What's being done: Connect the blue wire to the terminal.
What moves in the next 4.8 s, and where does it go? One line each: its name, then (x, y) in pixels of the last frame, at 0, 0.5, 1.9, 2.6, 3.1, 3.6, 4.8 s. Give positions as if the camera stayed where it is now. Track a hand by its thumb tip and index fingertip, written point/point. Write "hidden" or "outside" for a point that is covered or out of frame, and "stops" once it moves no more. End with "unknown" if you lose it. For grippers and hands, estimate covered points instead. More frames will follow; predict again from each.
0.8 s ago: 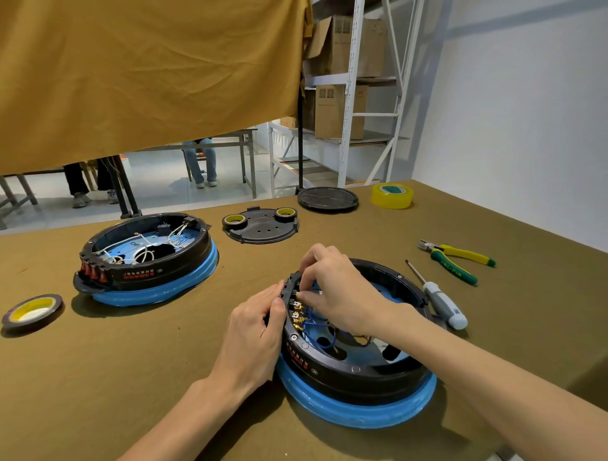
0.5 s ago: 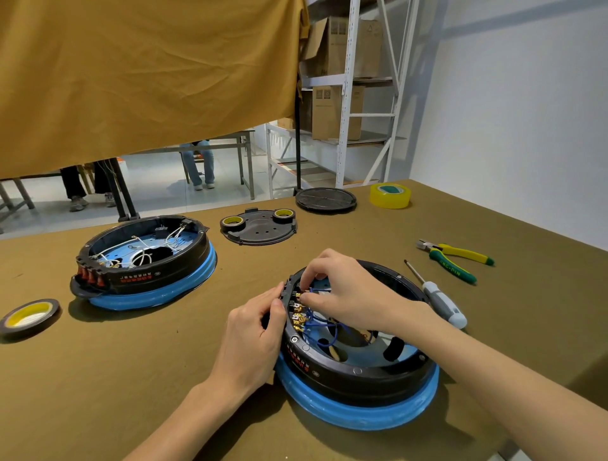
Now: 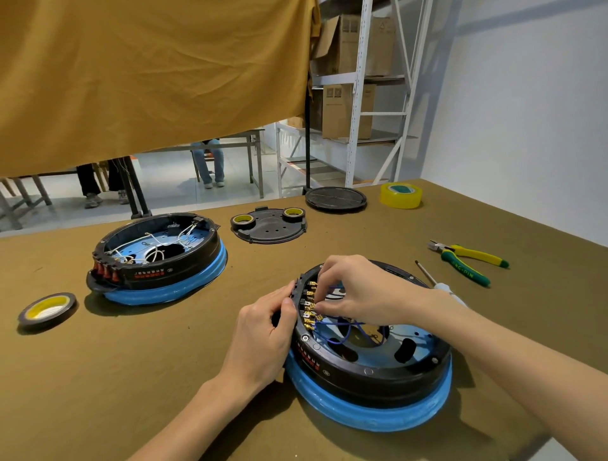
left hand: (290, 292)/(291, 277) (292, 291)/(290, 276) (285, 296)/(290, 278) (290, 297)/(292, 278) (287, 297)/(296, 279) (310, 296)/(290, 267) (331, 301)/(304, 279)
right hand: (311, 306)/(312, 306) (313, 301)/(314, 303) (306, 304)/(310, 308) (308, 319)/(307, 320) (304, 311)/(317, 312) (325, 304)/(313, 291) (334, 280)/(332, 294)

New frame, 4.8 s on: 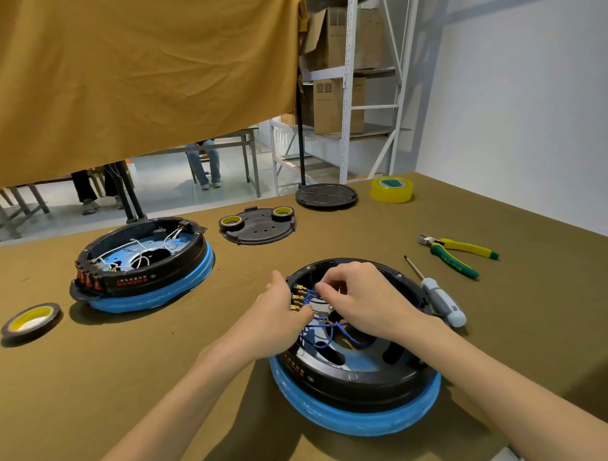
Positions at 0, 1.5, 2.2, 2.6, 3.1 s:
round black and blue housing with blue wires: (354, 345) (353, 344) (335, 326) (319, 324) (304, 309)
left hand: (314, 302)/(288, 279) (323, 284)/(326, 286) (270, 287)/(276, 274) (269, 302)/(274, 303) (288, 324)/(276, 299)
right hand: (316, 281)/(315, 294) (387, 274)/(382, 271) (368, 270)/(371, 253) (351, 289)/(356, 262) (303, 328)/(309, 289)

